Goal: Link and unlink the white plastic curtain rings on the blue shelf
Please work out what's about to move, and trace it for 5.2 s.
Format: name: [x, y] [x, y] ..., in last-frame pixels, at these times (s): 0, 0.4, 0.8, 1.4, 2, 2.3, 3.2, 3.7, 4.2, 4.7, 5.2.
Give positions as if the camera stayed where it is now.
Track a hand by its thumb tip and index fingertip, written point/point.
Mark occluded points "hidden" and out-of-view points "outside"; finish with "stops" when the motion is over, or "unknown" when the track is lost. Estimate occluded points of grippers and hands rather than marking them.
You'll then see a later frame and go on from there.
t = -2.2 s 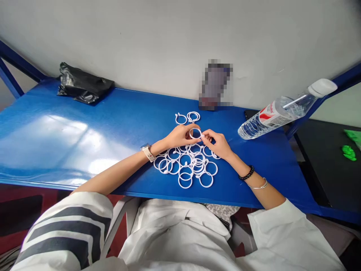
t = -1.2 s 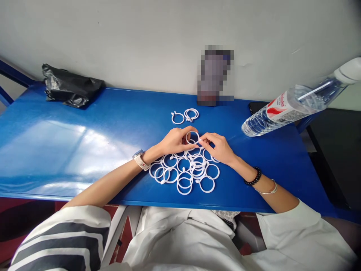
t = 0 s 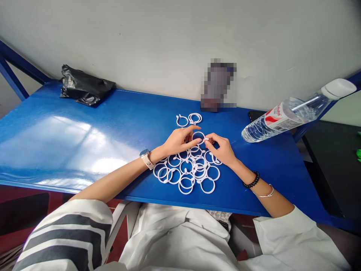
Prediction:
white plastic curtain ring: [199, 138] [192, 145] [192, 145] [192, 145] hidden hidden hidden hidden hidden hidden hidden
white plastic curtain ring: [182, 121] [182, 121] [185, 124] [202, 134] [200, 138] stops
left hand: [201, 139]/[201, 131] [185, 128]/[186, 124] [188, 127]/[187, 129] [196, 137]/[197, 140] [202, 147]/[203, 131] [203, 146]/[202, 133] [199, 144]/[202, 132] [201, 144]/[203, 131] [201, 145]/[203, 131] stops
right hand: [205, 141]/[204, 142] [203, 145]/[203, 149] [203, 144]/[202, 148] [209, 135]/[207, 131] [208, 138]/[207, 139] [207, 139]/[206, 139] [205, 140]/[205, 138] [204, 141]/[205, 140] [204, 140]/[205, 139] [204, 140]/[206, 140] [205, 140]/[207, 143]

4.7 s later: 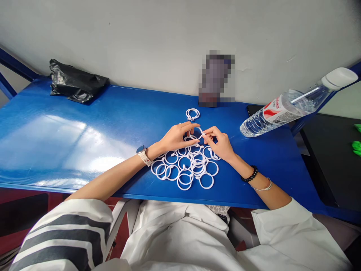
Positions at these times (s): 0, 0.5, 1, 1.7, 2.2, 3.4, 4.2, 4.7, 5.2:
white plastic curtain ring: [194, 113] [194, 113] [194, 113] [194, 113] [194, 113] [197, 126] [204, 128] stops
white plastic curtain ring: [191, 114] [191, 114] [191, 114] [191, 114] [191, 114] [194, 127] hidden hidden hidden
left hand: [200, 141]/[201, 127] [201, 143]/[201, 129] [201, 143]/[201, 129] [201, 143]/[201, 129] [195, 129]/[197, 123] [192, 132]/[198, 130] [199, 138]/[198, 130] [200, 139]/[193, 136] [198, 136]/[194, 136]
right hand: [202, 135]/[204, 136] [203, 136]/[205, 139] [203, 136]/[205, 140] [203, 136]/[205, 138] [202, 137]/[204, 138] [203, 135]/[196, 129] [206, 132]/[205, 134] [203, 137]/[198, 138] [200, 137]/[201, 122]

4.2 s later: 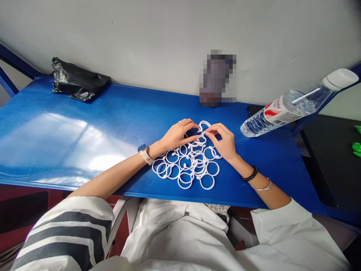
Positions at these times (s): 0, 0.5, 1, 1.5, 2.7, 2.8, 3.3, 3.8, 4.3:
left hand: [200, 137]/[199, 130] [201, 139]/[194, 135] [199, 135]/[195, 136] [198, 135]/[196, 136] [198, 133]/[194, 137] [198, 134]/[193, 138] [197, 134]/[194, 136] [201, 136]/[198, 125] [201, 137]/[199, 130]
right hand: [207, 132]/[206, 133] [204, 137]/[199, 138] [201, 137]/[202, 122] [199, 141]/[201, 126] [210, 131]/[205, 118] [208, 134]/[203, 119] [206, 133]/[205, 134] [204, 136]/[203, 137] [202, 137]/[204, 132]

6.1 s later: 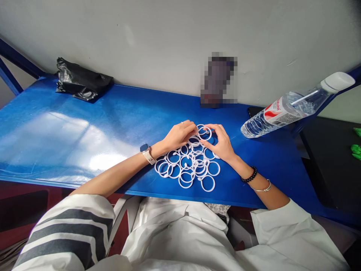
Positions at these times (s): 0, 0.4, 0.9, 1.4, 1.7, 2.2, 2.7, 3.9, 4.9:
left hand: [194, 131]/[195, 134] [193, 131]/[194, 135] [193, 132]/[194, 136] [191, 132]/[194, 137] [192, 132]/[194, 138] [194, 133]/[196, 135] [200, 136]/[198, 136] stops
right hand: [200, 140]/[203, 128] [199, 141]/[203, 129] [198, 142]/[203, 131] [198, 143]/[203, 133] [199, 143]/[203, 133] [200, 141]/[205, 131] [200, 141]/[206, 132] [208, 132]/[209, 142] [210, 132]/[205, 133]

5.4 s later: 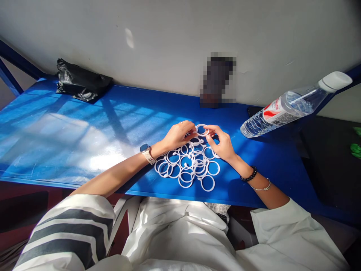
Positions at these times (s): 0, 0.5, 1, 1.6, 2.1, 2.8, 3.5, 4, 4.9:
right hand: [206, 135]/[203, 129] [208, 133]/[204, 132] [209, 134]/[204, 135] [209, 134]/[206, 134] [209, 134]/[206, 136] [209, 133]/[204, 134] [209, 134]/[203, 130] [208, 133]/[202, 131] [207, 134]/[201, 133]

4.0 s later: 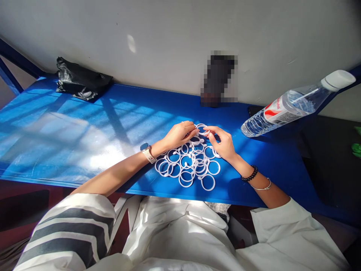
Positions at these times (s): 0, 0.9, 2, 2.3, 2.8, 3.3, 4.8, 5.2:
white plastic curtain ring: [203, 130] [203, 133] [202, 135] [203, 136] [204, 135] [205, 136] stops
left hand: [199, 130]/[191, 137] [199, 131]/[191, 137] [198, 132]/[193, 137] [201, 137]/[195, 137] [203, 138]/[199, 135] [202, 138]/[200, 135] [201, 140]/[204, 133] [195, 133]/[200, 134]
right hand: [209, 133]/[203, 130] [207, 133]/[202, 132] [205, 134]/[201, 134] [208, 133]/[209, 141] [207, 134]/[217, 143] [205, 136]/[208, 142] [211, 129]/[207, 126] [206, 135]/[203, 133]

